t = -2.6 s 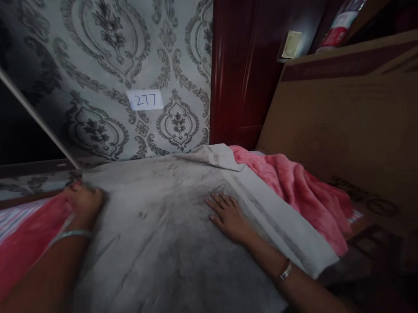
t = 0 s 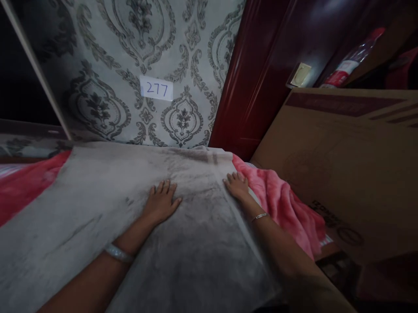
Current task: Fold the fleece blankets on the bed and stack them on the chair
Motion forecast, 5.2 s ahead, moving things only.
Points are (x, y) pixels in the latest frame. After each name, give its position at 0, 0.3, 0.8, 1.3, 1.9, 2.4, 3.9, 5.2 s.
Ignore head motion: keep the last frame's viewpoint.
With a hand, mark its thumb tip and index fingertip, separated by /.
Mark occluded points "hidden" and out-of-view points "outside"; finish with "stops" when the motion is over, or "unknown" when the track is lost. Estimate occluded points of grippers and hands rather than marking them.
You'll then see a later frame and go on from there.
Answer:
grey fleece blanket: (144, 217) (148, 220) (164, 217) (164, 222) (166, 227) (170, 229) (145, 228) hidden
right hand: (223, 182)/(225, 175) (209, 198)/(210, 187) (210, 198)/(210, 188) (198, 220)/(198, 205) (199, 243)/(196, 220) (254, 257)/(248, 237) (288, 248)/(277, 229) unknown

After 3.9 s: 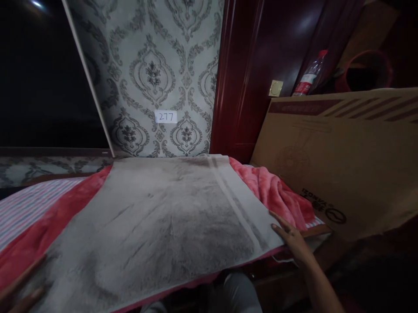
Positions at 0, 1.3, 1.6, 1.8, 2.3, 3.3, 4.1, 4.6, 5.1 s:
grey fleece blanket: (163, 213) hidden hidden hidden (175, 207) (176, 211) (183, 240) (182, 238) (182, 224)

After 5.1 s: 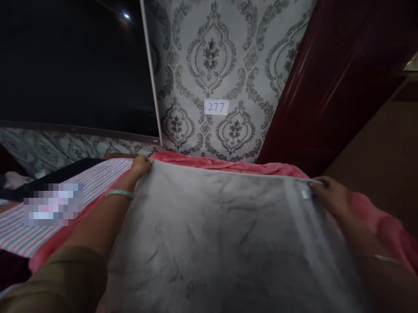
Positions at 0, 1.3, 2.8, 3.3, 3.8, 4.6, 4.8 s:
grey fleece blanket: (219, 235) (204, 219) (223, 254) (212, 246) (206, 241) (206, 229) (206, 227)
right hand: (310, 186)/(309, 185) (293, 188)/(287, 189) outside unknown

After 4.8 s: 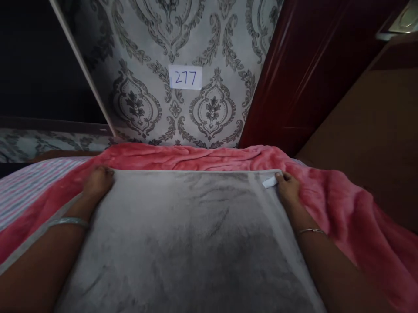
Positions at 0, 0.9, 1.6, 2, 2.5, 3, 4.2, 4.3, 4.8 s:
grey fleece blanket: (186, 235) (185, 234) (181, 230) (184, 230) (180, 238) (181, 245) (160, 249) stops
left hand: (113, 172)/(113, 175) (194, 172)/(191, 174) (191, 173)/(190, 176) (206, 179)/(208, 172) (217, 191)/(220, 179) (211, 237)/(212, 209) outside/(248, 291) outside/(249, 291) outside/(249, 299)
right hand: (275, 172)/(274, 175) (278, 170)/(275, 172) (280, 175)/(278, 170) (238, 185)/(235, 168) (230, 193)/(226, 180) unknown

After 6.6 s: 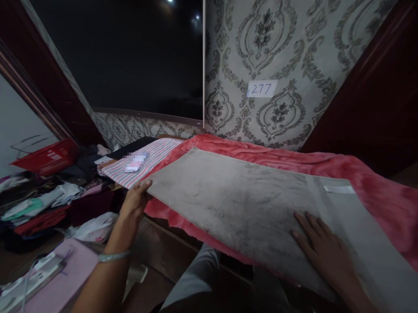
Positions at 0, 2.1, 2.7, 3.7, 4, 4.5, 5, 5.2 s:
grey fleece blanket: (251, 209) (250, 203) (252, 204) (252, 204) (244, 202) (246, 204) (232, 198) (229, 194)
left hand: (154, 181)/(150, 182) (174, 174)/(171, 165) (238, 181)/(234, 170) (237, 178)/(234, 168) (218, 162)/(215, 156) (206, 157)/(202, 152) (203, 152)/(198, 148) (207, 150)/(202, 151)
right hand: (295, 232)/(295, 215) (293, 227)/(293, 213) (274, 194)/(274, 184) (272, 191)/(272, 181) (307, 189)/(307, 182) (312, 198)/(312, 189) (312, 194)/(312, 186) (312, 191)/(315, 184)

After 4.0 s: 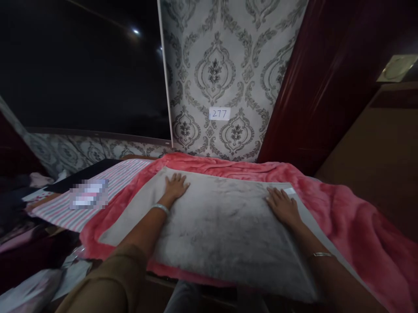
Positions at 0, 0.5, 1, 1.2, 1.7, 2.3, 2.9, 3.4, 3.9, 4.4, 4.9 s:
grey fleece blanket: (219, 220) (221, 221) (207, 218) (203, 214) (204, 211) (206, 210) (205, 212) (207, 215) (206, 215) (206, 216) (202, 212)
left hand: (190, 183)/(187, 176) (178, 179)/(174, 173) (175, 174)/(169, 170) (179, 171)/(174, 173) (208, 183)/(206, 176) (207, 183)/(206, 176) (208, 183)/(206, 176) (208, 182)/(205, 177) (202, 180)/(202, 176) (208, 184)/(207, 182) (219, 194)/(218, 186)
right hand: (267, 198)/(266, 191) (272, 204)/(271, 196) (271, 202)/(271, 194) (270, 199)/(272, 192) (269, 197)/(273, 188) (266, 190)/(270, 183) (273, 190)/(278, 180) (256, 194)/(259, 187) (259, 194)/(260, 187) (240, 206)/(241, 194) (251, 206)/(251, 195)

